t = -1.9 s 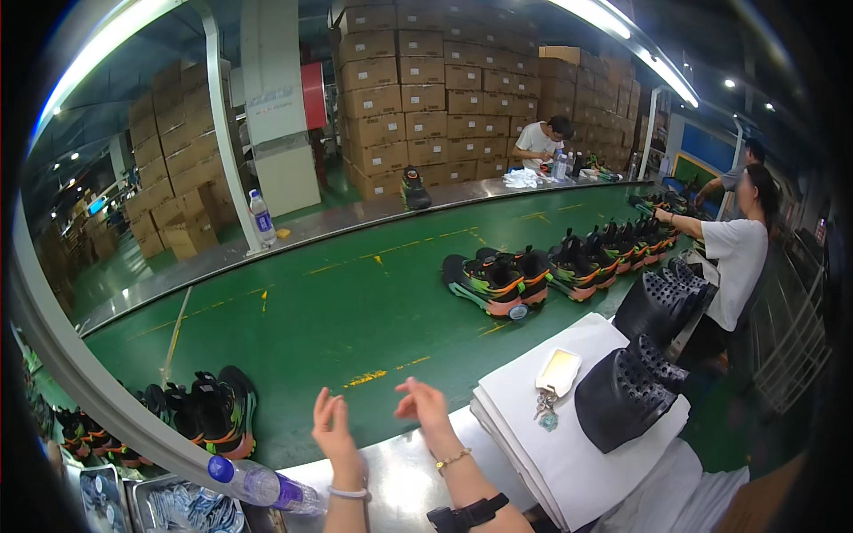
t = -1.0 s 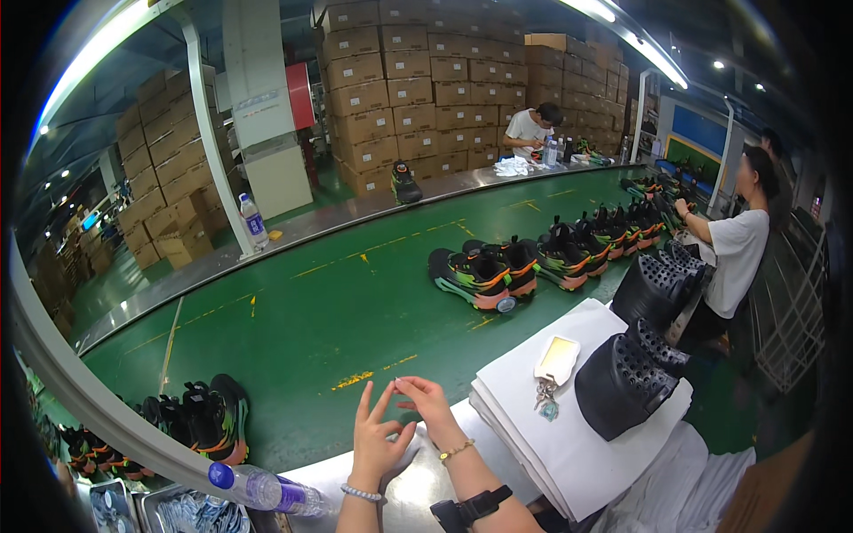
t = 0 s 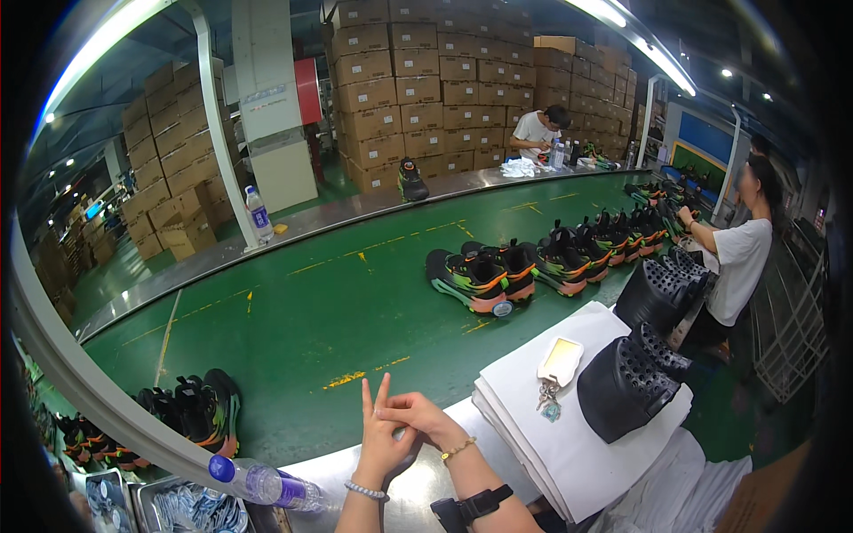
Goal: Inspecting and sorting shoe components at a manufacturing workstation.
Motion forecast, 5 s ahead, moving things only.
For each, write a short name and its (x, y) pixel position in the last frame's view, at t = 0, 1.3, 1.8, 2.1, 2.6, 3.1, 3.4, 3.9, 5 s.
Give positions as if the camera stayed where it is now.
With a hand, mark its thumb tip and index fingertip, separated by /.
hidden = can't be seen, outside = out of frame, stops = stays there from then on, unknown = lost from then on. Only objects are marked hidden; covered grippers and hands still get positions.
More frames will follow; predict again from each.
small metal ring: hidden (417, 374) (405, 379) (410, 377) (418, 372) (426, 367) (411, 376) (401, 387) (406, 383)
left hand: (414, 426)/(411, 422) (432, 431)/(434, 413) (430, 428)/(432, 416) (424, 423)/(425, 413) (419, 427)/(406, 399) (412, 413)/(413, 398) (388, 400)/(383, 387) (383, 397)/(387, 385) (394, 396)/(399, 386)
right hand: (378, 412)/(375, 413) (422, 370)/(417, 378) (412, 376)/(407, 384) (392, 400)/(391, 406) (385, 418)/(385, 419) (436, 363)/(420, 371) (424, 368)/(409, 377) (411, 376)/(395, 391) (415, 376)/(400, 389)

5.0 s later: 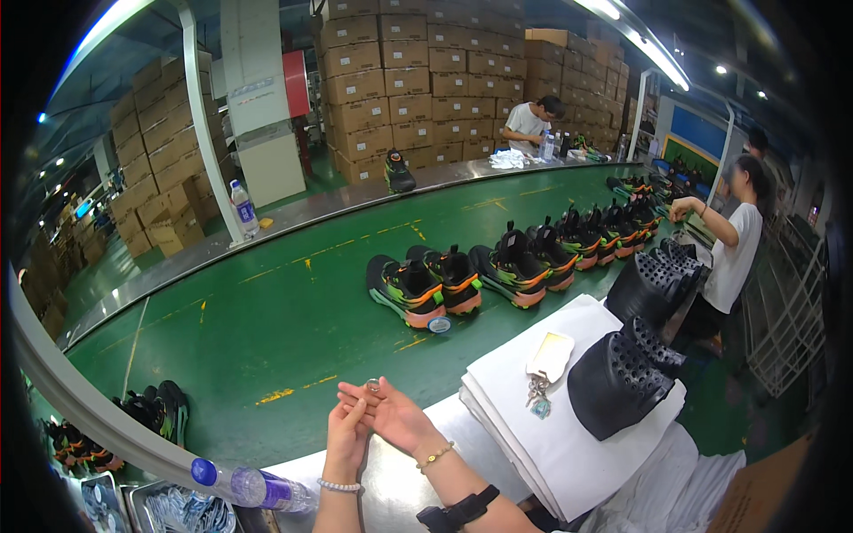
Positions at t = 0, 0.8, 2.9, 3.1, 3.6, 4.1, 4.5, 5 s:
small metal ring: (372, 386) (376, 385) (393, 375) (385, 391) (417, 457) (425, 461) stops
left hand: (361, 399)/(367, 388) (357, 401)/(364, 387) (290, 408)/(342, 375) (293, 408)/(340, 377) unknown
right hand: (381, 379)/(366, 392) (386, 376)/(369, 393) (408, 370)/(393, 374) (395, 380)/(383, 394) (411, 446)/(432, 447) unknown

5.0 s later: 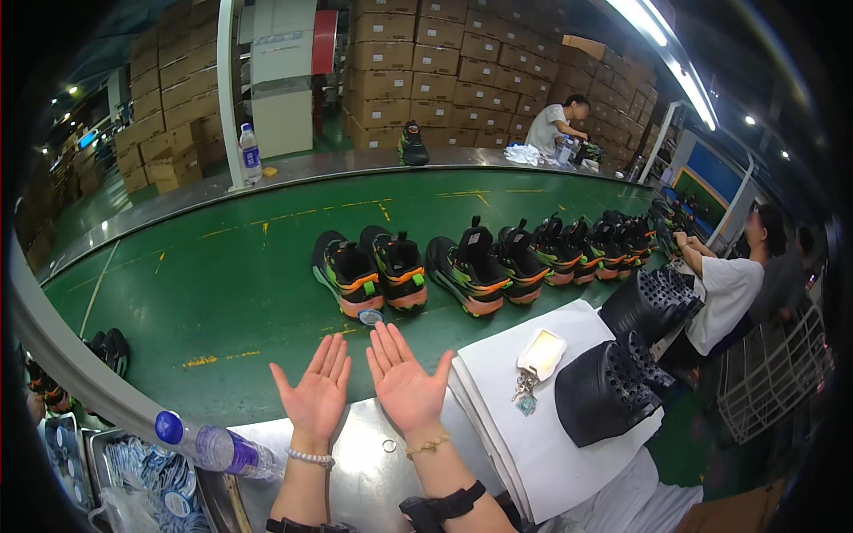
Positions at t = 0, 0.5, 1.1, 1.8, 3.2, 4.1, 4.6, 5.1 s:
right hand: (456, 347)/(384, 323) (468, 347)/(404, 318) (472, 348)/(410, 316) unknown

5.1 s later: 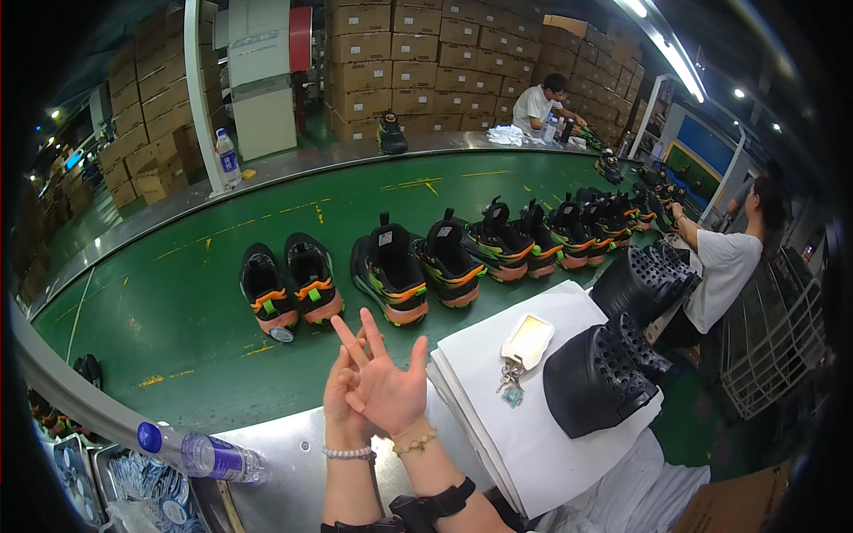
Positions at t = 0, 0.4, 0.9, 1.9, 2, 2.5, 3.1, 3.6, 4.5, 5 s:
black sneaker with green and orange trim: (388, 276) (388, 276) (388, 276) (388, 276) (388, 276) (388, 276) (388, 276) (388, 276) (358, 308) (359, 314)
left hand: (338, 345)/(365, 329) (339, 348)/(367, 333) (337, 349)/(355, 329) (351, 347)/(360, 330) (351, 346)/(366, 329) (346, 341)/(378, 323) (351, 342)/(373, 335) (367, 326)/(370, 307) (366, 308)/(357, 306) (364, 320)/(358, 317)
right hand: (429, 335)/(364, 310) (433, 335)/(367, 307) (428, 335)/(363, 311) (430, 332)/(370, 312) (433, 330)/(372, 310) (443, 333)/(369, 313) (431, 331)/(353, 328) (548, 398)/(540, 346) (641, 358)/(637, 356) (640, 359)/(640, 351)

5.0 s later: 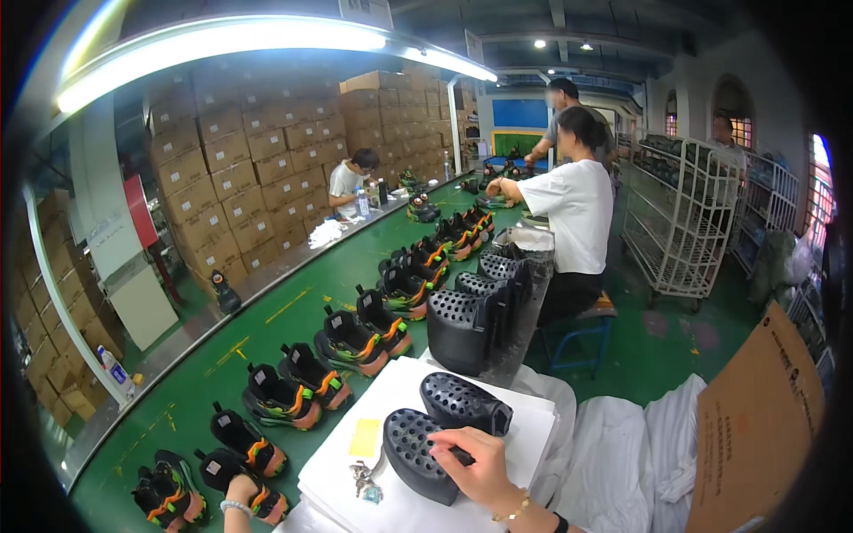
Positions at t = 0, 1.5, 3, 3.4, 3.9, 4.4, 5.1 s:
black perforated shoe insert: (420, 446) (244, 489) hidden hidden hidden hidden hidden
black perforated shoe insert: (462, 400) (462, 400) (462, 400) (462, 400) (472, 382) (475, 373) (247, 463)
black sneaker with green and orange trim: (241, 485) (236, 497) (229, 483) (190, 509) stops
black sneaker with green and orange trim: (248, 442) (248, 442) (248, 442) (248, 442) (241, 461) (237, 472) (243, 480)
left hand: (255, 484)/(252, 482) (265, 518)/(229, 503) (269, 505)/(246, 498) (249, 498)/(221, 483) (242, 419)/(242, 419) (256, 433)/(254, 434) (248, 480)/(249, 476)
right hand: (436, 450)/(435, 440) (232, 485)/(249, 470) (237, 483)/(237, 479) outside/(218, 488) (488, 391)/(492, 371) (486, 403)/(503, 362) (274, 480)/(288, 457)

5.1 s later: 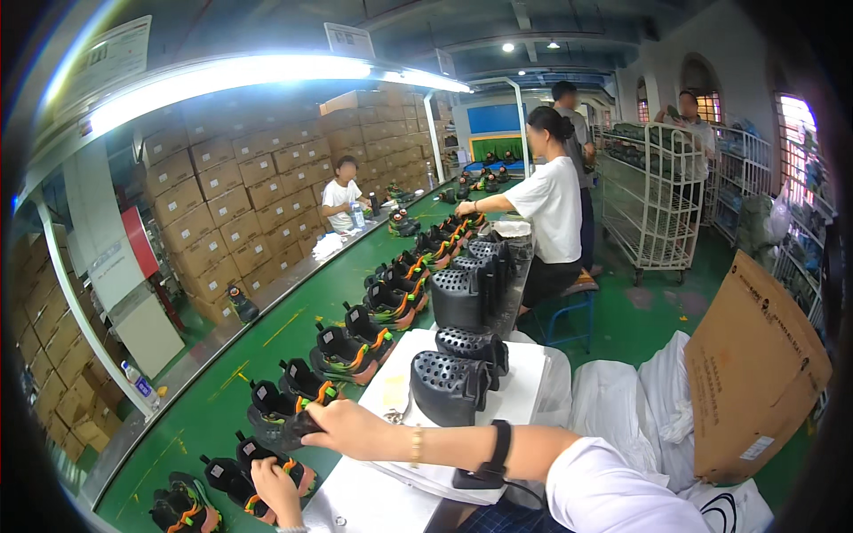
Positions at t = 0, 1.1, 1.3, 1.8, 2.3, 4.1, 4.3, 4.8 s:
black perforated shoe insert: (448, 373) (448, 373) (448, 373) (452, 372) (454, 373) (306, 452) (295, 452) hidden
black sneaker with green and orange trim: (272, 466) (260, 477) (257, 473) (250, 482) stops
black sneaker with green and orange trim: (273, 404) (273, 404) (273, 404) (269, 424) (281, 446) (290, 456) stops
left hand: (276, 466)/(277, 463) (296, 496)/(273, 491) (284, 495)/(261, 487) (291, 435)/(283, 422) (289, 449)/(287, 450) (308, 483)/(284, 471) (311, 483)/(290, 474) (327, 475)/(312, 461)
right hand: (308, 438)/(319, 419) (261, 481)/(265, 472) (286, 500)/(278, 484) (469, 380)/(472, 362) (476, 383)/(478, 373) (311, 444)/(324, 419) (295, 446)/(299, 426) (298, 454)/(304, 447)

